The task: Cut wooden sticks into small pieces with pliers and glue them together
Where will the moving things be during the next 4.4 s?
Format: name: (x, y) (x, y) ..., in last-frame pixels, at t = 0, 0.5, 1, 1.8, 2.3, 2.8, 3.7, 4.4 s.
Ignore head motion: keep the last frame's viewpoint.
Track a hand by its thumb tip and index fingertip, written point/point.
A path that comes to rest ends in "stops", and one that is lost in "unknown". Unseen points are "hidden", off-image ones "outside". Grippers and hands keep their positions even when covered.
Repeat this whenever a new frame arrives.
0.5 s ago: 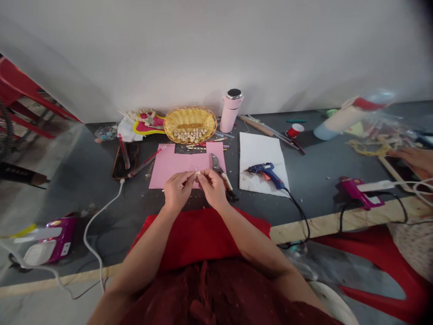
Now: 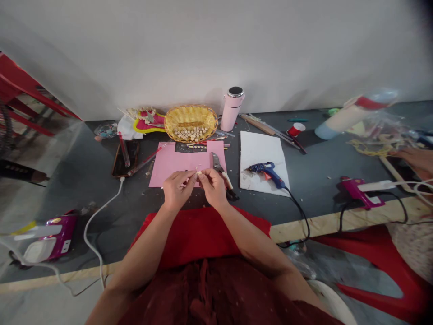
red-handled cutting pliers: (223, 175) (223, 175) (223, 175) (216, 162) (219, 173) (231, 162) (207, 164) (206, 165)
thin wooden stick: (192, 176) (191, 178) (192, 177) (183, 176) (182, 173) (178, 143) (181, 143) (183, 146)
left hand: (196, 177)/(197, 174) (195, 178)/(197, 174) (195, 178)/(197, 175) (190, 174)/(191, 172) (189, 171)/(190, 169) (187, 141)/(188, 145) (187, 140)/(188, 144) (191, 144)/(193, 148)
right hand: (201, 174)/(200, 177) (200, 175)/(199, 178) (200, 176)/(199, 178) (211, 171)/(208, 168) (217, 182)/(222, 178) (221, 170)/(225, 170) (208, 178)/(203, 166) (205, 178)/(202, 166)

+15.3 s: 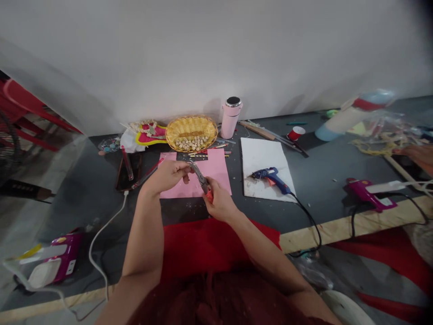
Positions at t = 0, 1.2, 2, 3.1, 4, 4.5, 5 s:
red-handled cutting pliers: (206, 187) (206, 184) (205, 184) (204, 187) (210, 184) (222, 181) (211, 216)
thin wooden stick: (185, 168) (187, 165) (187, 165) (183, 168) (178, 160) (177, 167) (176, 189)
left hand: (189, 170)/(196, 174) (192, 166)/(194, 173) (192, 168)/(199, 170) (188, 171)/(193, 174) (183, 160)/(184, 169) (183, 168)/(185, 174) (179, 192)/(184, 184)
right hand: (206, 196)/(204, 177) (204, 195)/(204, 179) (206, 195)/(205, 178) (201, 199)/(201, 179) (203, 197)/(202, 185) (213, 189)/(212, 174) (216, 229)/(211, 206)

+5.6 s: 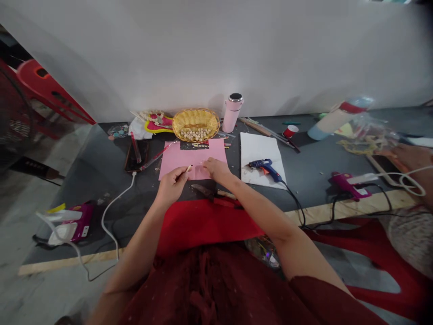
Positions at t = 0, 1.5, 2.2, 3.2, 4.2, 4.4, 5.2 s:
red-handled cutting pliers: (216, 195) (216, 195) (213, 193) (217, 186) (208, 175) (194, 168) (206, 174)
thin wooden stick: (185, 172) (191, 178) (181, 177) (185, 176) (201, 183) (189, 175) (201, 190)
left hand: (189, 173)/(192, 168) (199, 181)/(199, 183) (188, 178)/(188, 181) (193, 178)/(192, 182) (207, 185)/(205, 189) (197, 177)/(197, 181) (207, 191)/(204, 200)
right hand: (205, 168)/(202, 167) (202, 179)/(199, 180) (218, 197)/(219, 196) (216, 195)/(216, 196) (218, 175)/(211, 184) (209, 189)/(204, 192) (210, 186)/(207, 188)

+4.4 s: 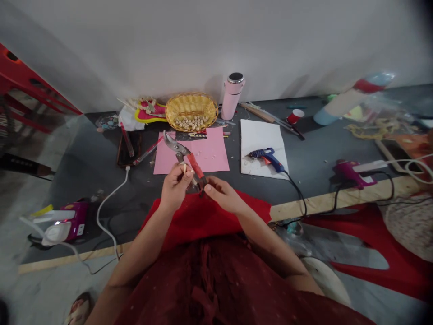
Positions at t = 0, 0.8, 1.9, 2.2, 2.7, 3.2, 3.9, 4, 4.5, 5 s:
red-handled cutting pliers: (189, 162) (203, 168) (211, 188) (212, 190) (210, 192) (208, 193) (228, 174) (227, 174) (223, 176) (213, 188)
thin wooden stick: (185, 170) (198, 185) (176, 174) (176, 175) (172, 174) (170, 176) (177, 165) (178, 164) (181, 158) (182, 162)
left hand: (193, 172)/(193, 176) (204, 186)/(201, 196) (187, 175)/(186, 177) (187, 175)/(187, 177) (184, 174)/(185, 174) (183, 176)/(184, 175) (192, 165)/(191, 169) (195, 163)/(193, 167) (186, 158)/(188, 155) (184, 166)/(186, 160)
right hand: (207, 185)/(201, 187) (207, 181)/(205, 183) (221, 199)/(214, 196) (221, 200)/(215, 197) (218, 204)/(213, 203) (212, 204)/(212, 205) (223, 184)/(222, 181) (223, 184)/(222, 180) (221, 186)/(219, 182) (209, 163)/(205, 159)

